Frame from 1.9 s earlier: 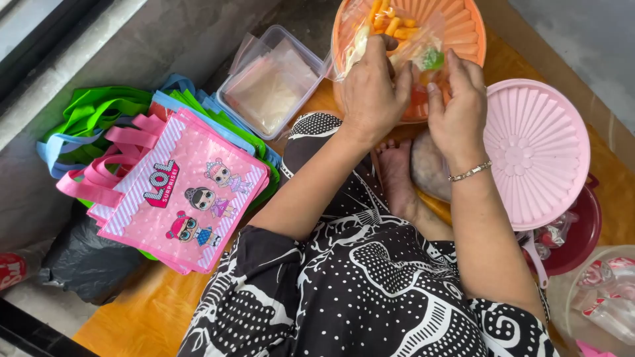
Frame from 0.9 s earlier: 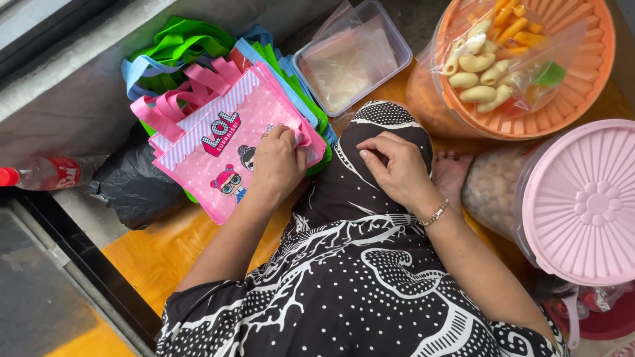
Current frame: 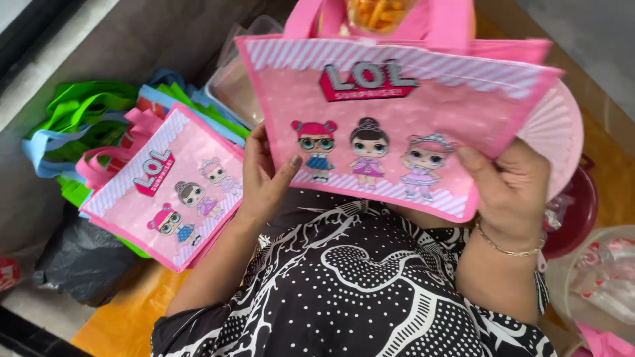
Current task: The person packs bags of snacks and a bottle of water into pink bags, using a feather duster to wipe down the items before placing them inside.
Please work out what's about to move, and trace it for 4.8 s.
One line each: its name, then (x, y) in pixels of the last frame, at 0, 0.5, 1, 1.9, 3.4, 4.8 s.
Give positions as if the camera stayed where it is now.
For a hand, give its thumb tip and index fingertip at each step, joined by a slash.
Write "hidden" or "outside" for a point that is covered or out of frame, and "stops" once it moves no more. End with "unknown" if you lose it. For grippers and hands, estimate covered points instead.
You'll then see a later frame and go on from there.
pink LOL Surprise tote bag: (382, 124) (548, 147) (571, 149) (584, 148) (580, 149) (599, 152)
dark feather duster: hidden (499, 246) outside (574, 176) (615, 192) (481, 204)
left hand: (296, 159)/(273, 119) (451, 130)/(450, 110) (461, 156)/(462, 119) (474, 156)/(477, 132) (481, 180)/(475, 183) (496, 133)/(490, 135)
right hand: (461, 149)/(461, 131) (540, 242)/(528, 254) (598, 255)/(618, 245) (573, 273)/(566, 282) (572, 287)/(555, 288) (533, 313)/(540, 341)

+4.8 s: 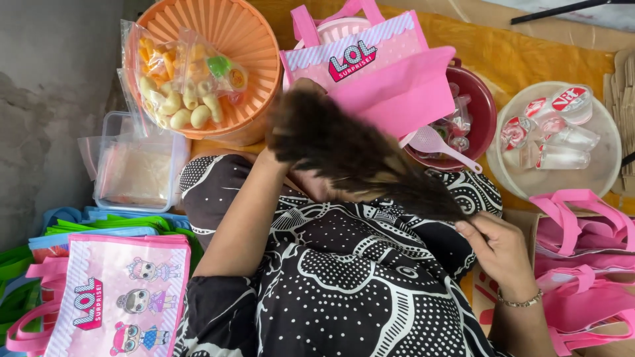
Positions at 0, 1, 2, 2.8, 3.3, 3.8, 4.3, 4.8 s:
pink LOL Surprise tote bag: (367, 81) (352, 73) (338, 89) (336, 90) (335, 85) (339, 88) (343, 87) (345, 88)
dark feather duster: (367, 159) (420, 133) (460, 97) (425, 112) (468, 100) (415, 108) (399, 116) (412, 125)
left hand: (325, 100)/(321, 104) (341, 117)/(345, 122) (410, 127)/(401, 127) (372, 120)/(359, 128) (367, 121)/(364, 121) (385, 106)/(373, 121) (370, 112)/(365, 110) (362, 102)/(361, 110)
right hand: (459, 225)/(479, 244) (482, 213)/(481, 228) (484, 198)/(471, 209) (480, 206)/(487, 219) (519, 197)/(526, 213) (467, 208)/(458, 219) (460, 215)/(468, 224) (474, 217)/(482, 228)

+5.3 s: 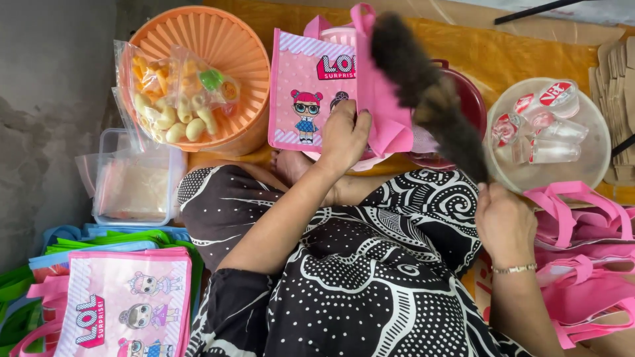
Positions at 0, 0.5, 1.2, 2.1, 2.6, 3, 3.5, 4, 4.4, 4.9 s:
pink LOL Surprise tote bag: (339, 92) (340, 91) (369, 73) (349, 98) (348, 96) (347, 93) (348, 92) (350, 91) (344, 83) (348, 83)
dark feather duster: (435, 99) (468, 85) (508, 73) (460, 85) (454, 64) (451, 66) (544, 108) (487, 113) (421, 153) (403, 143)
left hand: (363, 110)/(356, 125) (415, 159)/(395, 123) (344, 92)/(357, 80) (322, 122)/(300, 98) (396, 184)/(350, 151) (403, 171)/(367, 150) (411, 169)/(375, 146) (392, 143)/(378, 151) (356, 131)/(361, 119) (352, 147)/(345, 146)
right hand: (482, 187)/(489, 199) (501, 169)/(508, 185) (522, 166)/(511, 171) (498, 180)/(499, 197) (486, 143)/(491, 161) (479, 149)/(480, 167) (500, 198)/(504, 201) (499, 203)/(503, 193) (489, 214)/(501, 234) (471, 194)/(494, 216)

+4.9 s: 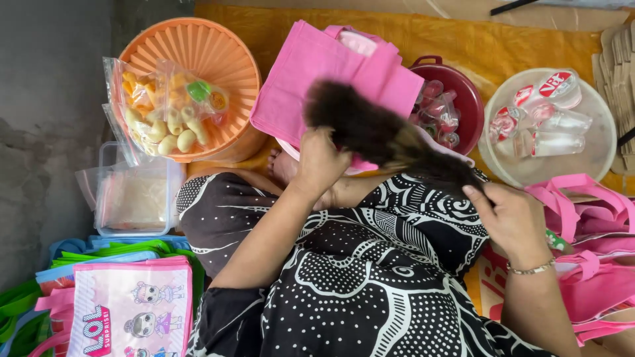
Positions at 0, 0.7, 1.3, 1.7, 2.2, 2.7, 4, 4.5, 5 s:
pink LOL Surprise tote bag: (335, 84) (332, 88) (328, 88) (331, 87) (335, 88) (341, 90) (345, 108) (345, 111) (356, 96)
dark feather duster: (397, 141) (476, 88) (438, 79) (450, 55) (479, 62) hidden (382, 189) stops
left hand: (343, 148)/(337, 148) (338, 126)/(344, 121) (370, 156)/(377, 131) (371, 154)/(377, 136) (377, 155)/(375, 141) (371, 148)/(377, 137) (360, 139)/(346, 110) (330, 128)/(338, 140) (288, 104)/(302, 105)
right hand: (469, 190)/(493, 212) (501, 157)/(507, 175) (488, 153)/(503, 176) (476, 103)/(488, 121) (477, 132)/(477, 136) (399, 154)/(403, 153) (375, 164)/(379, 154) (378, 142)/(381, 139) (436, 131)/(437, 128)

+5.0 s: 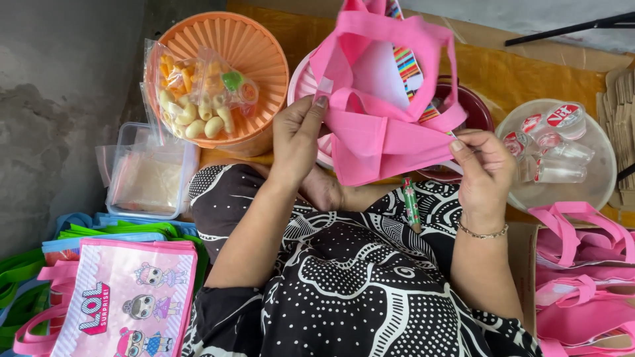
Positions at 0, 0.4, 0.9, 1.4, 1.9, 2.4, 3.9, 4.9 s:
pink LOL Surprise tote bag: (385, 104) (388, 116) (408, 84) (371, 79) (409, 80) (404, 83) (350, 98) (392, 91)
left hand: (320, 104)/(333, 106) (349, 134)/(351, 100) (331, 106)/(315, 71) (277, 78)/(231, 66) (333, 122)/(313, 112) (316, 127)/(289, 76) (298, 134)/(292, 126) (315, 182)/(347, 180)
right hand: (457, 145)/(457, 143) (449, 125)/(447, 108) (524, 110)/(517, 71) (453, 149)/(463, 149) (505, 108)/(500, 106) (503, 120)/(496, 144) (434, 131)/(431, 141) (466, 98)/(461, 101)

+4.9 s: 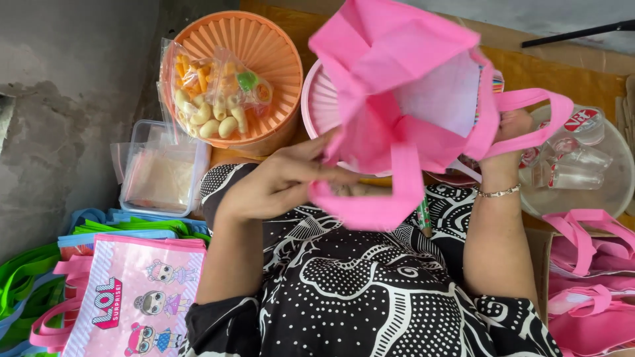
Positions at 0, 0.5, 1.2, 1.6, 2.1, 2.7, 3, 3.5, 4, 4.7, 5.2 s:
pink LOL Surprise tote bag: (407, 94) (387, 113) (385, 156) (385, 164) (383, 167) (366, 142) (368, 134) (403, 34) (553, 72) (555, 51) (400, 75)
dark feather duster: (424, 208) (424, 208) (424, 208) (424, 208) (424, 208) (424, 208) (446, 200) (588, 138) (545, 214) (629, 185) outside
left hand: (330, 187)/(362, 186) (287, 239)/(301, 193) (372, 94)/(342, 116) (378, 80)/(350, 99) (406, 178)/(405, 131) (361, 119)/(353, 128) (352, 86)/(336, 104) outside (465, 128)/(476, 117) (424, 62)/(456, 46) outside
right hand: (482, 102)/(476, 105) (479, 98)/(474, 100) (452, 139)/(449, 117) (435, 153)/(445, 125) (470, 87)/(459, 98) (439, 161)/(441, 158) (388, 181)/(417, 142) (512, 213)/(513, 231) (475, 172)/(464, 192) (464, 175)/(453, 174) (534, 208)/(528, 228)

